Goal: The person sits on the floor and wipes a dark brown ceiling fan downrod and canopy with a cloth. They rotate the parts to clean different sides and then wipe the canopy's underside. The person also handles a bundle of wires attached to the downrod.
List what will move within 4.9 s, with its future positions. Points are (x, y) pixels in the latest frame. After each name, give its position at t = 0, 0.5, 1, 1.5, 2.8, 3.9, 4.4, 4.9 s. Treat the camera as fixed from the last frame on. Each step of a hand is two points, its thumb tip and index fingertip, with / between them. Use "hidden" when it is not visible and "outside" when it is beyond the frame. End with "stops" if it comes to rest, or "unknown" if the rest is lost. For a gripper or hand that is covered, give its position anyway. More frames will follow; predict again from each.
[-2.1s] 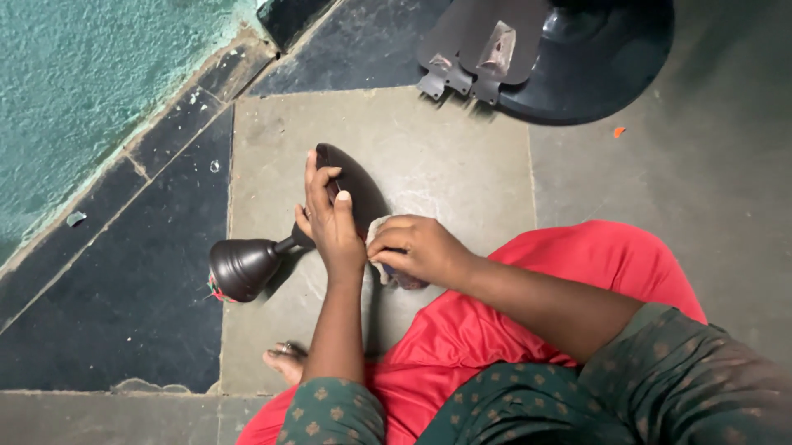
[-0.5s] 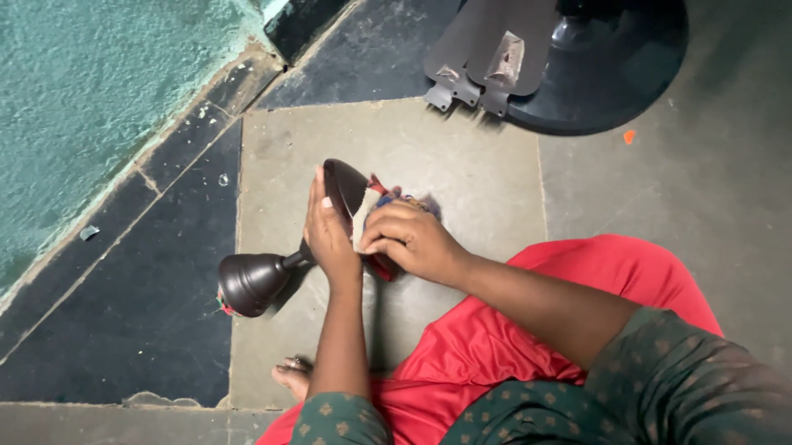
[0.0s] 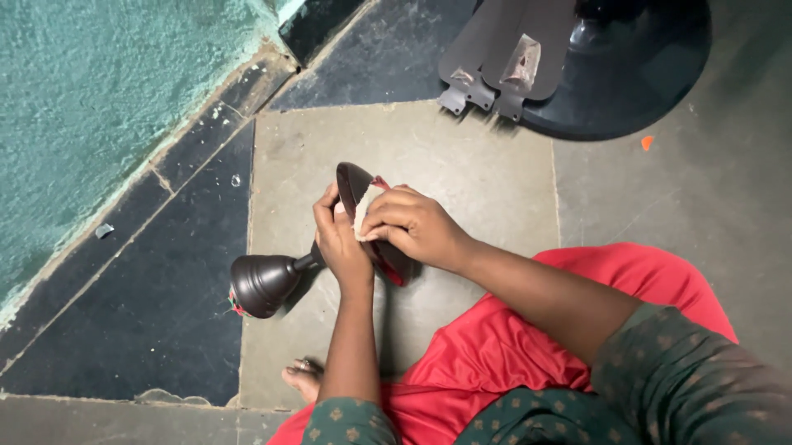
dark brown ceiling fan body with downrod and canopy: (358, 220) (370, 221) (372, 226) (372, 227) (381, 234) (379, 232) stops
multicoloured cleaning cloth: (372, 208) (401, 211) (361, 182) (373, 186) (342, 169) (348, 174) (359, 175) (407, 232)
left hand: (337, 206)/(341, 187) (341, 208)/(343, 185) (342, 206)/(340, 182) (342, 205)/(343, 184) (362, 211)/(340, 184) (361, 216)/(336, 186) stops
right hand: (374, 234)/(367, 230) (363, 159)/(356, 163) (362, 233)/(350, 198) (349, 160)/(333, 160) (366, 191)/(345, 182) (353, 180)/(346, 177) (350, 179)/(344, 175) (375, 178)/(361, 173)

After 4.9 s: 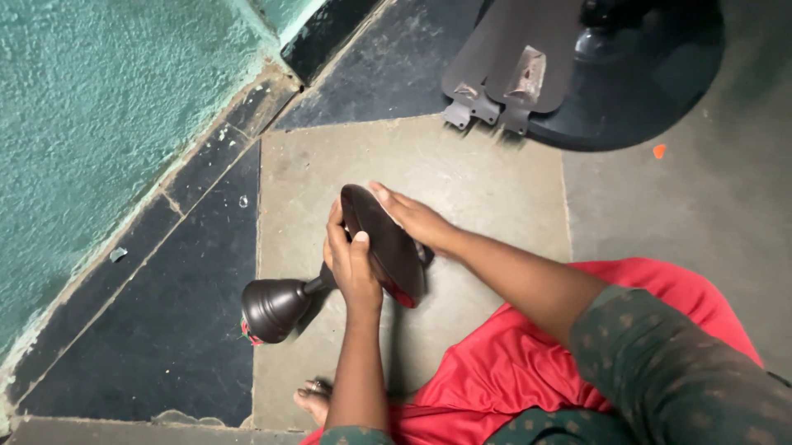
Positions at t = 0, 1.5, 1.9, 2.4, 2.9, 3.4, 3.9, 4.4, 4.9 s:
multicoloured cleaning cloth: (418, 245) (386, 204) (418, 262) (409, 216) (414, 247) (357, 202) (393, 216) (406, 244) (415, 232)
right hand: (382, 192)/(370, 185) (386, 215)/(372, 200) (402, 233)/(397, 223) (390, 252)/(375, 238) (380, 197)/(369, 186) (365, 206)/(346, 185) (368, 227)/(367, 201) (381, 200)/(376, 188) (400, 222)/(410, 208)

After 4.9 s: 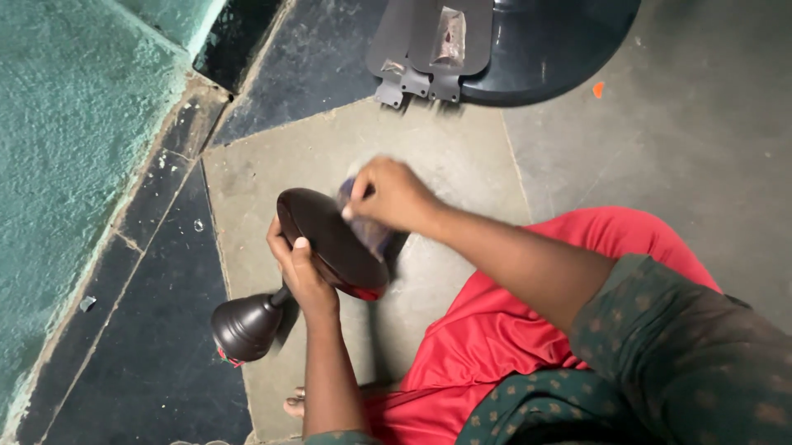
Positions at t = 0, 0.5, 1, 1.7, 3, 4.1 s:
dark brown ceiling fan body with downrod and canopy: (329, 245) (330, 244) (326, 240) (330, 246) (330, 243) (286, 301)
multicoloured cleaning cloth: (369, 222) (370, 240) (391, 280) (395, 267) hidden (287, 210)
left hand: (299, 239)/(283, 212) (303, 237)/(286, 209) (302, 236)/(285, 209) (279, 261)/(274, 242) (277, 274)/(316, 239) (341, 240)/(303, 235)
right hand: (352, 216)/(359, 200) (334, 202)/(332, 205) (370, 229)/(377, 230) (360, 221)/(364, 227) (353, 205)/(353, 198) (297, 240)/(278, 212)

